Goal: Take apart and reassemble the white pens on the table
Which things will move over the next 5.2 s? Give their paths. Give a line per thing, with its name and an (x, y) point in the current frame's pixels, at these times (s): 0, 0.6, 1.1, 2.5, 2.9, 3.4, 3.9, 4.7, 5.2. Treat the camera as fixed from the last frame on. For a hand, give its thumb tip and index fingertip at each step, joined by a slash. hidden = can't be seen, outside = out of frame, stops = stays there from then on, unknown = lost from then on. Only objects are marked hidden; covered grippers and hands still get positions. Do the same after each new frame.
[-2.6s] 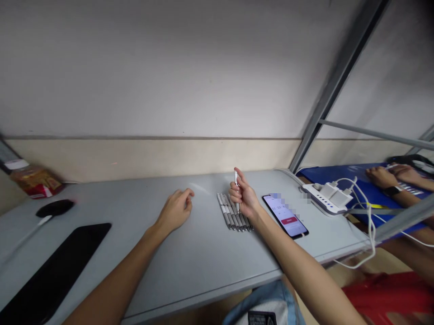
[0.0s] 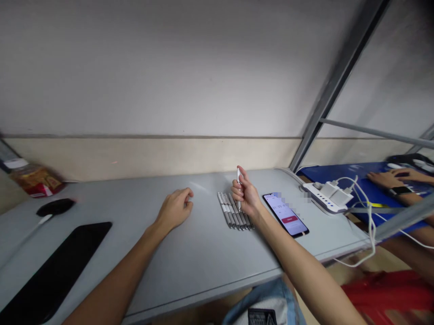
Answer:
bunch of white pens: (233, 211) (233, 211) (233, 211) (230, 210) (227, 209) (221, 208) (210, 199) (206, 198) (206, 199)
left hand: (188, 203)/(192, 200) (187, 203)/(192, 200) (187, 204)/(192, 200) (189, 204)/(195, 201) (189, 206)/(198, 202) (192, 208)/(201, 203) (213, 206)/(214, 192) (219, 212)/(218, 194) (217, 212)/(217, 199)
right hand: (239, 177)/(239, 168) (240, 177)/(240, 169) (240, 176)/(241, 166) (217, 208)/(229, 188) (219, 207)/(222, 194) (219, 208)/(213, 188) (206, 193)/(214, 170) (195, 201)/(205, 173) (191, 208)/(197, 182)

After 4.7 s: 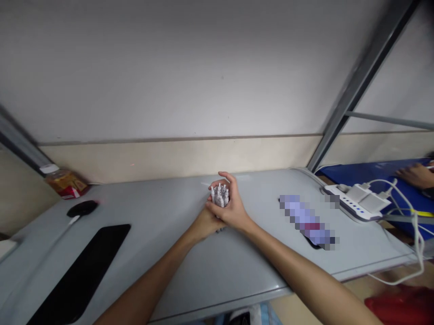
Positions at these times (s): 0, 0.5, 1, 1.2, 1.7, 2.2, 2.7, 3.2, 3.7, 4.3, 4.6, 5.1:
bunch of white pens: (220, 201) (220, 203) (221, 203) (222, 204) (226, 205) (223, 203) (214, 209) (205, 209) (204, 214) (201, 215) stops
white pen with gray grip: hidden hidden hidden hidden hidden hidden hidden (236, 197) (233, 205) (225, 208) (225, 209) (223, 212)
left hand: (234, 216)/(232, 197) (232, 216)/(232, 202) (232, 219)/(231, 202) (232, 219)/(230, 201) (234, 220)/(235, 205) (228, 215)/(233, 203) (226, 208)/(223, 205) (215, 205)/(209, 209) (212, 204)/(200, 192) (197, 199)/(199, 193) (195, 199)/(198, 194) (202, 202)/(206, 195)
right hand: (209, 205)/(219, 176) (205, 213)/(211, 185) (217, 210)/(216, 198) (216, 210)/(216, 199) (218, 205)/(221, 197) (210, 207)/(217, 194) (219, 193)/(218, 188) (234, 180)/(231, 179) (222, 193)/(219, 197) (216, 214)/(213, 208) (216, 215)/(211, 208) (213, 218)/(210, 209)

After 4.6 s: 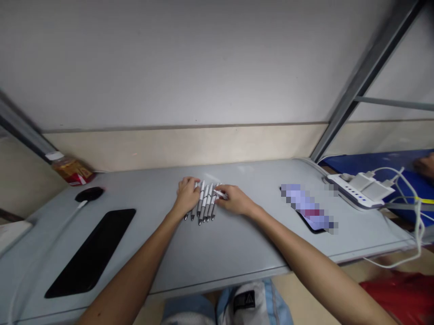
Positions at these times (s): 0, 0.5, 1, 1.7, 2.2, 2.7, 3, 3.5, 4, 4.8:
white pen with gray grip: (226, 196) (224, 198) (223, 198) (222, 200) (223, 200) (224, 197) (225, 197) (224, 197) (223, 198) (238, 192)
left hand: (196, 187)/(200, 182) (203, 189)/(207, 183) (204, 192)/(208, 184) (204, 193)/(208, 187) (205, 191)/(208, 188) (210, 192)/(208, 186) (211, 192)/(209, 187) (206, 191)/(208, 188) (206, 191)/(208, 187) (195, 183)/(197, 177)
right hand: (217, 201)/(212, 195) (214, 204)/(211, 196) (214, 206)/(209, 198) (214, 205)/(213, 203) (211, 207)/(205, 195) (213, 207)/(211, 187) (213, 207)/(210, 187) (215, 204)/(212, 188) (209, 206)/(211, 190) (227, 183)/(222, 176)

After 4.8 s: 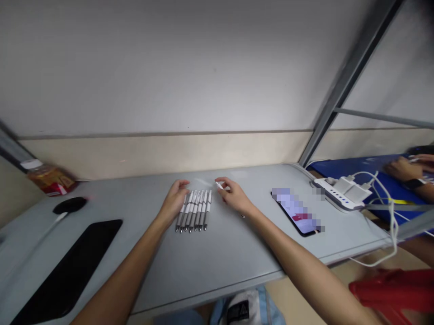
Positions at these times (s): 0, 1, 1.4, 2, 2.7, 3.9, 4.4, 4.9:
white pen with gray grip: (230, 199) (220, 194) (216, 196) (217, 199) (217, 199) (221, 196) (230, 183) (216, 198)
left hand: (187, 190)/(189, 184) (206, 198)/(211, 197) (203, 198)/(205, 205) (213, 202)/(218, 202) (208, 203)/(213, 207) (213, 201)/(220, 197) (207, 196)/(213, 194) (212, 200)/(216, 200)
right hand: (219, 189)/(215, 182) (227, 189)/(230, 201) (225, 195)/(228, 204) (224, 205)/(218, 199) (221, 202)/(218, 201) (229, 197)/(222, 195) (234, 183)/(228, 183) (222, 199)/(215, 197)

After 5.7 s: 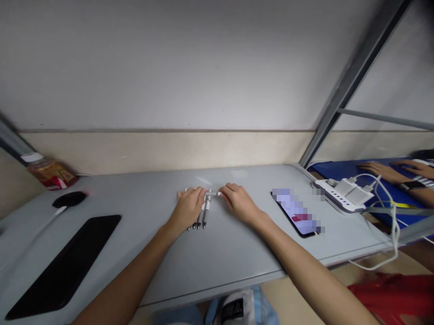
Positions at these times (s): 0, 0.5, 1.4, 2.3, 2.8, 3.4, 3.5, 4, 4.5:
white pen with gray grip: (215, 194) (216, 194) (217, 203) (246, 190) (246, 190) (249, 201) (252, 203) hidden hidden
white pen with gray grip: hidden hidden hidden hidden (211, 210) (210, 207) (209, 204) (207, 196) (214, 195)
left hand: (206, 194)/(207, 202) (208, 196)/(210, 195) (207, 203)/(211, 209) (210, 205)/(213, 201) (216, 210)/(218, 206) (214, 209)/(214, 209) (211, 206)/(212, 207) (207, 200)/(211, 200) (209, 199)/(214, 197)
right hand: (221, 195)/(220, 197) (222, 195)/(220, 197) (219, 202)/(220, 210) (244, 174)/(244, 168) (245, 173)/(244, 168) (238, 185)/(237, 187) (242, 189)/(241, 191) (246, 190)/(245, 187) (225, 193)/(223, 199)

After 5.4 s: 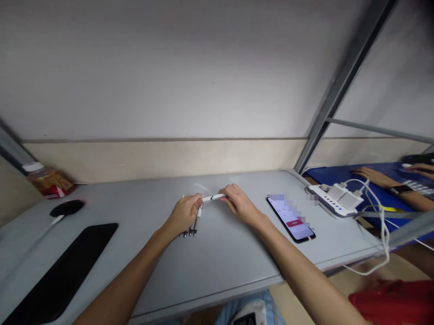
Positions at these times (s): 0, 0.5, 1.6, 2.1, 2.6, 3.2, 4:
left hand: (199, 202)/(200, 210) (206, 206)/(208, 205) (205, 205)/(211, 201) (203, 204)/(208, 202) (206, 206)/(209, 208) (207, 205)/(209, 203) (203, 201)/(205, 200)

